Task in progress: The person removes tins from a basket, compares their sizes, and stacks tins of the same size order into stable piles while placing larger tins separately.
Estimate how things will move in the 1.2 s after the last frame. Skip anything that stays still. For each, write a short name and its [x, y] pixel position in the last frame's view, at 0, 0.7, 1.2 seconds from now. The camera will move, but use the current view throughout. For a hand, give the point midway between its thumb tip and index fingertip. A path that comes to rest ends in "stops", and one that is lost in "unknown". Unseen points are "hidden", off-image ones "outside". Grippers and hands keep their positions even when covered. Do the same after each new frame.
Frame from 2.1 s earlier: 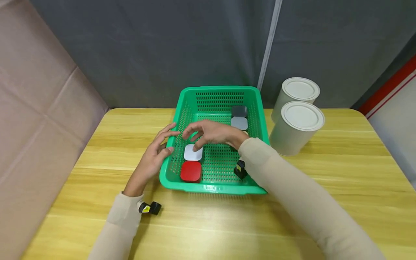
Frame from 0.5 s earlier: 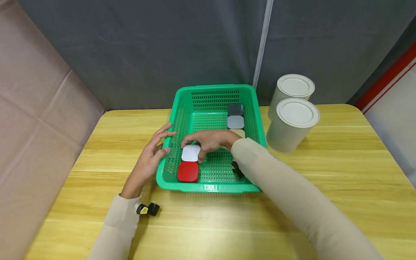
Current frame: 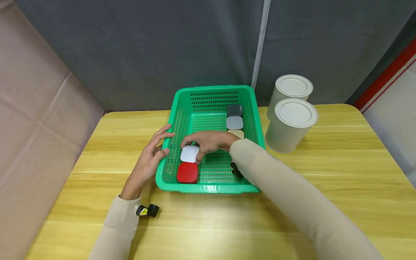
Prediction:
silver square tin: [189, 154] [188, 149] [188, 140]
right hand: [188, 158] [185, 152] [185, 141]

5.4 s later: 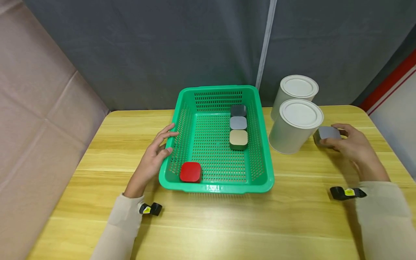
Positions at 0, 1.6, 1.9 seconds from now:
right hand: [331, 133] [311, 98] unknown

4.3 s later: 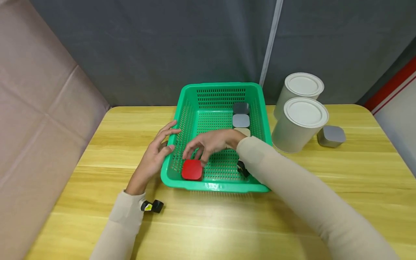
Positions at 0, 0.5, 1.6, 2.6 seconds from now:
red square tin: [192, 170] [192, 170] [194, 171] [191, 156]

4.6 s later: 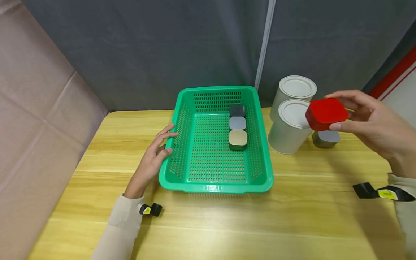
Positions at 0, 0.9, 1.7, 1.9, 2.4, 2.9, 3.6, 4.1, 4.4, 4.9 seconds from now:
red square tin: [326, 114] [346, 119] [335, 127] stops
right hand: [333, 112] [354, 116] [343, 124] [341, 125] [341, 125] [343, 124] [361, 112] [346, 101] [323, 101] [274, 108]

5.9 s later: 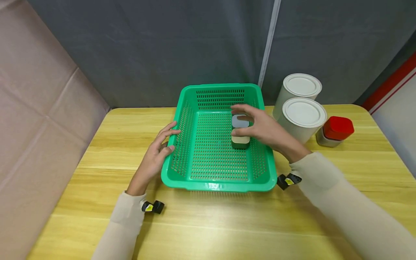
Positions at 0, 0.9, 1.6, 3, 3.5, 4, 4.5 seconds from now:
gold square tin: [240, 140] [237, 141] [225, 147] [221, 148] [221, 142] [231, 133] [267, 123]
right hand: [231, 120] [225, 126] [222, 140] [221, 147] [220, 141] [229, 133] [265, 121]

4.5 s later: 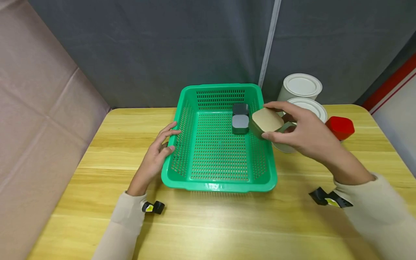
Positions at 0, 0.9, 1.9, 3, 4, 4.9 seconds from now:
gold square tin: [266, 123] [347, 109] [349, 118] [348, 119] [345, 114] [345, 114]
right hand: [265, 121] [350, 104] [355, 113] [355, 114] [320, 91] [236, 109]

